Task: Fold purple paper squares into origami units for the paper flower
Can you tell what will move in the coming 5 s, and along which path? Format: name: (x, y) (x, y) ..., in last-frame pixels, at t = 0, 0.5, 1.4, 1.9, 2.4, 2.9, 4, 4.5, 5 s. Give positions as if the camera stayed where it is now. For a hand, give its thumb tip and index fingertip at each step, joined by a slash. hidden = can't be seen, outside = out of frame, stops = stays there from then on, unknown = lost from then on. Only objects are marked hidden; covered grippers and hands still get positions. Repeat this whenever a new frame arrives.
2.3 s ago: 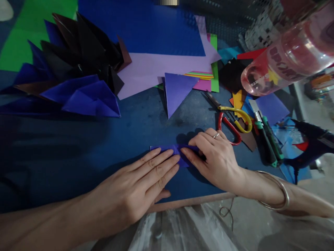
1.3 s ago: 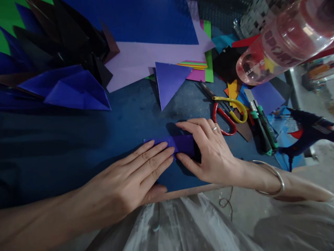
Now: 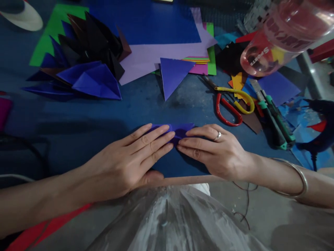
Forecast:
purple origami paper square: (174, 132) (170, 136) (170, 133) (170, 135) (171, 136) (173, 137) (160, 121) (168, 130) (169, 128)
left hand: (162, 171)/(172, 145) (137, 172)/(152, 149) (165, 176)/(166, 163) (152, 177)/(158, 164) (129, 170)/(142, 160) (139, 168)/(148, 161) (161, 118)/(163, 117) (152, 128)/(168, 111) (158, 160)/(166, 156)
right hand: (193, 151)/(178, 149) (195, 151)/(176, 148) (187, 155)/(177, 153) (192, 155)/(180, 152) (201, 154)/(192, 154) (214, 140)/(205, 148) (182, 129)/(176, 131) (178, 152)/(178, 150) (174, 154)/(181, 149)

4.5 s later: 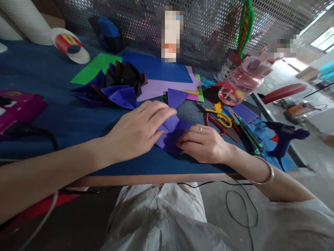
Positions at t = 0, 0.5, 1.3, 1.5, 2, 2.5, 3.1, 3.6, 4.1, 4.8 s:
left hand: (162, 129)/(175, 118) (165, 155)/(170, 154) (165, 152)/(171, 151) (163, 150)/(169, 150) (166, 153)/(175, 151) (164, 157)/(172, 152) (162, 153)/(167, 148) (160, 155)/(169, 150) (161, 157)/(168, 151) (161, 162)/(173, 152)
right hand: (180, 149)/(179, 150) (177, 150)/(182, 149) (176, 144)/(186, 148) (177, 144)/(186, 148) (177, 143)/(185, 148) (177, 141)/(186, 148) (176, 142)/(185, 148) (172, 145)/(180, 149) (174, 143)/(183, 148) (173, 144)/(183, 148)

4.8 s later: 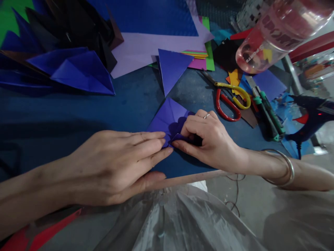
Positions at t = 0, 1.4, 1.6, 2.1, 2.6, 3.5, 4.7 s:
left hand: (159, 169)/(174, 152) (158, 171)/(171, 149) (158, 170)/(172, 148) (157, 172)/(172, 149) (160, 180)/(173, 151) (160, 177)/(173, 151) (162, 175)/(173, 151)
right hand: (173, 139)/(187, 143) (175, 137)/(187, 143) (175, 137)/(188, 144) (175, 137)/(188, 144) (174, 139)/(188, 144) (174, 139)/(186, 144) (176, 141)/(178, 130)

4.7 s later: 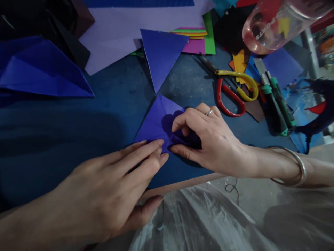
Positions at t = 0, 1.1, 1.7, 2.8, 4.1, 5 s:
purple origami paper square: (162, 125) (161, 130) (166, 139) (173, 137) (173, 136) (172, 133)
left hand: (157, 186)/(168, 157) (119, 128)/(152, 123) (141, 157)/(157, 161) (174, 152)/(157, 159) (166, 148)/(156, 152) (164, 145)/(156, 144)
right hand: (172, 144)/(174, 132) (186, 137)/(179, 142) (190, 153)/(171, 160) (188, 165)/(170, 167) (188, 175)/(173, 169) (184, 170)/(164, 165)

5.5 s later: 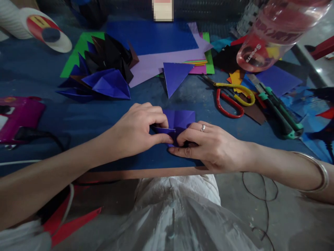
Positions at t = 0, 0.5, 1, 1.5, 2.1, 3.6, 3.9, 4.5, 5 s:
purple origami paper square: (176, 125) (174, 125) (173, 126) (173, 131) (175, 119) stops
left hand: (173, 135)/(162, 134) (169, 130)/(153, 129) (166, 129)/(163, 128) (166, 144)/(163, 156) (165, 130)/(171, 141) (174, 131)/(175, 128) (176, 133)/(169, 137) (177, 136)/(172, 136) (177, 135)/(172, 135)
right hand: (184, 154)/(170, 152) (184, 157)/(170, 151) (189, 142)/(172, 139) (180, 148)/(182, 139) (188, 135)/(183, 140) (176, 134)/(180, 133) stops

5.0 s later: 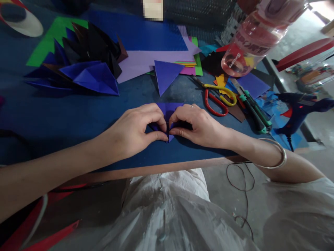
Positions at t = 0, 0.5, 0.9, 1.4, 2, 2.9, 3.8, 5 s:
left hand: (169, 132)/(164, 133) (170, 133)/(163, 133) (169, 132)/(163, 133) (169, 133)/(162, 134) (170, 132)/(162, 133) (170, 133)/(165, 136) (160, 157)/(174, 146) (159, 157)/(174, 142)
right hand: (169, 130)/(170, 130) (169, 130)/(170, 129) (169, 130)/(170, 129) (169, 130)/(169, 129) (170, 130)/(169, 129) (170, 130)/(170, 123) (169, 130)/(168, 122) (167, 124)/(173, 126)

